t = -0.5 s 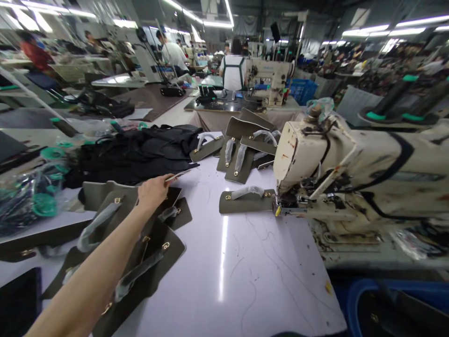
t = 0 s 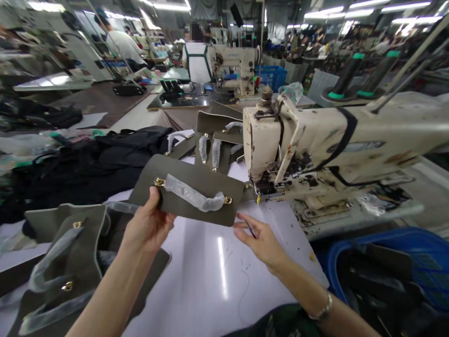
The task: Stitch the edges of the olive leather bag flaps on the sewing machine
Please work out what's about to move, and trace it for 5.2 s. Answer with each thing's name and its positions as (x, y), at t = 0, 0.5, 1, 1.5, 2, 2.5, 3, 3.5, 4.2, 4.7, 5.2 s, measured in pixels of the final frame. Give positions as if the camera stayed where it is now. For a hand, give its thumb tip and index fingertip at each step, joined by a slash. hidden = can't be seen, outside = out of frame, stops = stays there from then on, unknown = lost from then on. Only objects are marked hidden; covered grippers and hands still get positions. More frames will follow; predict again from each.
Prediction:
olive leather flap with wrapped handle: (189, 193) (218, 251) (227, 223) (226, 199) (225, 179) (228, 175) (228, 174) (228, 174) (223, 170) (210, 179) (206, 213)
pink thread snips: (249, 227) (261, 206) (271, 225) (272, 230) (273, 207) (273, 199) (273, 198) (270, 198) (266, 198) (268, 198) (272, 201)
left hand: (160, 188)/(163, 182) (202, 262)/(203, 248) (222, 222)/(220, 217) (223, 202)/(220, 201) (230, 187)/(223, 181) (235, 177)/(228, 172) (235, 175)/(228, 170) (236, 174)/(228, 171) (231, 177)/(224, 172) (229, 189)/(218, 182) (241, 218)/(230, 207)
right hand: (235, 230)/(234, 219) (246, 209)/(246, 215) (256, 219)/(252, 240) (248, 239)/(246, 233) (255, 203)/(250, 212) (257, 194)/(252, 202) (257, 193)/(251, 201) unknown

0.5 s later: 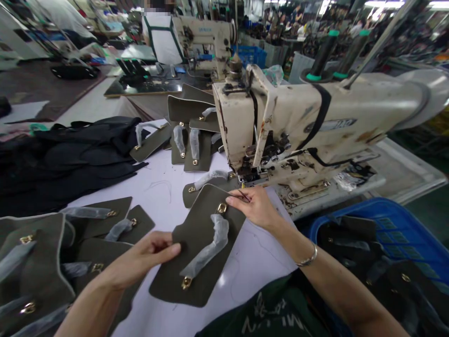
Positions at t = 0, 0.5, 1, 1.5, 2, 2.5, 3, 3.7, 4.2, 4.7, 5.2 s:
olive leather flap with wrapped handle: (202, 245) (210, 216) (208, 192) (204, 171) (208, 167) (208, 165) (208, 166) (202, 162) (187, 172) (186, 208) (191, 209)
pink thread snips: (243, 195) (255, 212) (256, 217) (257, 195) (256, 187) (256, 186) (253, 186) (249, 186) (251, 186) (255, 189) (258, 186)
left hand: (185, 258)/(186, 244) (205, 216)/(202, 210) (205, 195)/(202, 194) (211, 178)/(203, 173) (216, 168)/(208, 163) (216, 166)/(208, 162) (216, 165)/(208, 162) (211, 169)/(203, 164) (210, 181)/(197, 174) (225, 209)/(213, 199) (224, 200)/(224, 209)
right hand: (227, 199)/(228, 205) (238, 208)/(237, 229) (233, 228)/(231, 223) (238, 192)/(234, 202) (240, 183)/(235, 192) (239, 182)/(235, 191) unknown

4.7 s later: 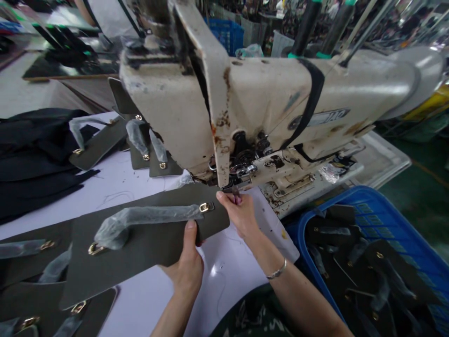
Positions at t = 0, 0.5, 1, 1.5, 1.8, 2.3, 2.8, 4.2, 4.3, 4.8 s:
olive leather flap with wrapped handle: (184, 180) (184, 180) (182, 186) (136, 175) (112, 182) (141, 192) (161, 147) stops
olive leather flap with wrapped handle: (146, 234) (154, 234) (192, 218) (181, 222) (181, 222) (181, 222) (183, 220) (189, 220) stops
pink thread snips: (236, 197) (240, 192) (248, 202) (194, 213) (193, 201) (190, 214) (231, 207) (241, 199) (244, 197) (249, 201)
left hand: (202, 225)/(187, 213) (199, 214)/(201, 224) (189, 188)/(186, 180) (124, 179)/(125, 190) (91, 186)/(88, 198) (137, 158)/(136, 171) (163, 146)/(172, 150) (219, 218)/(225, 218) (218, 218)/(226, 217) (222, 218)/(223, 216)
right hand: (219, 195)/(227, 210) (219, 194)/(228, 204) (232, 193)/(232, 201) (196, 196)/(173, 205) (196, 185)/(178, 190) (186, 195)/(177, 203) (217, 209)/(217, 214) (223, 208)/(225, 205) (222, 208)/(224, 205) (230, 208)/(229, 208)

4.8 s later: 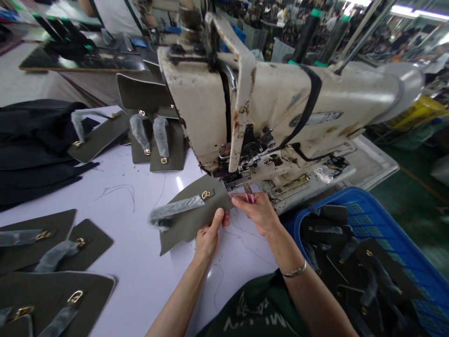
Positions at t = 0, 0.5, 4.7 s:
olive leather flap with wrapped handle: (191, 212) (191, 212) (178, 221)
pink thread snips: (249, 195) (245, 200) (229, 188)
left hand: (222, 211)/(223, 210) (228, 219)/(232, 240) (208, 183)/(201, 197)
right hand: (231, 199)/(230, 201) (226, 204)/(225, 209) (215, 182)/(212, 190)

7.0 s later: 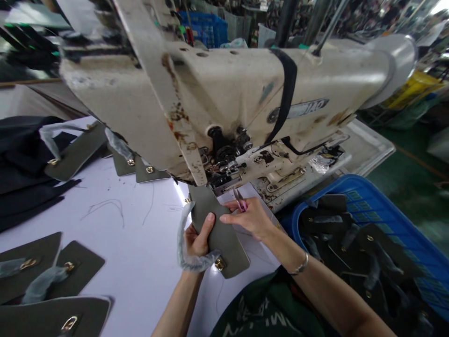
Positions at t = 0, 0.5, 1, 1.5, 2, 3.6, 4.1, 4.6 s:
olive leather flap with wrapped handle: (216, 231) (218, 233) (218, 225) (216, 220) (212, 213) (180, 205) (182, 206) (184, 205)
pink thread snips: (241, 201) (239, 197) (236, 188) (234, 185) (234, 185) (226, 185) (225, 186) (223, 189)
left hand: (215, 214)/(213, 213) (211, 209)/(213, 209) (208, 202)/(210, 200) (203, 193)/(203, 191) (202, 189)/(202, 188) unknown
right hand: (220, 217)/(220, 208) (219, 210)/(222, 214) (213, 202)/(219, 205) (211, 193)/(218, 198) (212, 189)/(220, 197) (206, 191)/(207, 194) (206, 191)/(208, 193) (202, 189)/(204, 196)

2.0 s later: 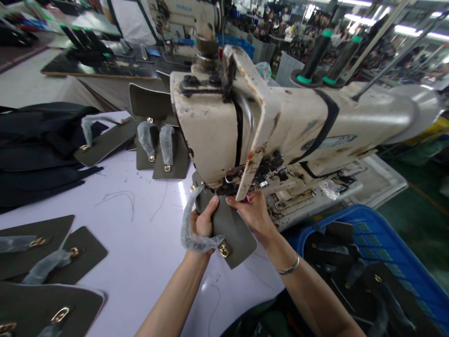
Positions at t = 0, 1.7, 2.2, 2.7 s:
olive leather flap with wrapped handle: (223, 223) (196, 209) stops
pink thread snips: (248, 198) (241, 197) (240, 197) (237, 200)
right hand: (227, 199)/(233, 208) (222, 199)/(222, 203) (222, 200)/(223, 201) (219, 198)/(218, 204)

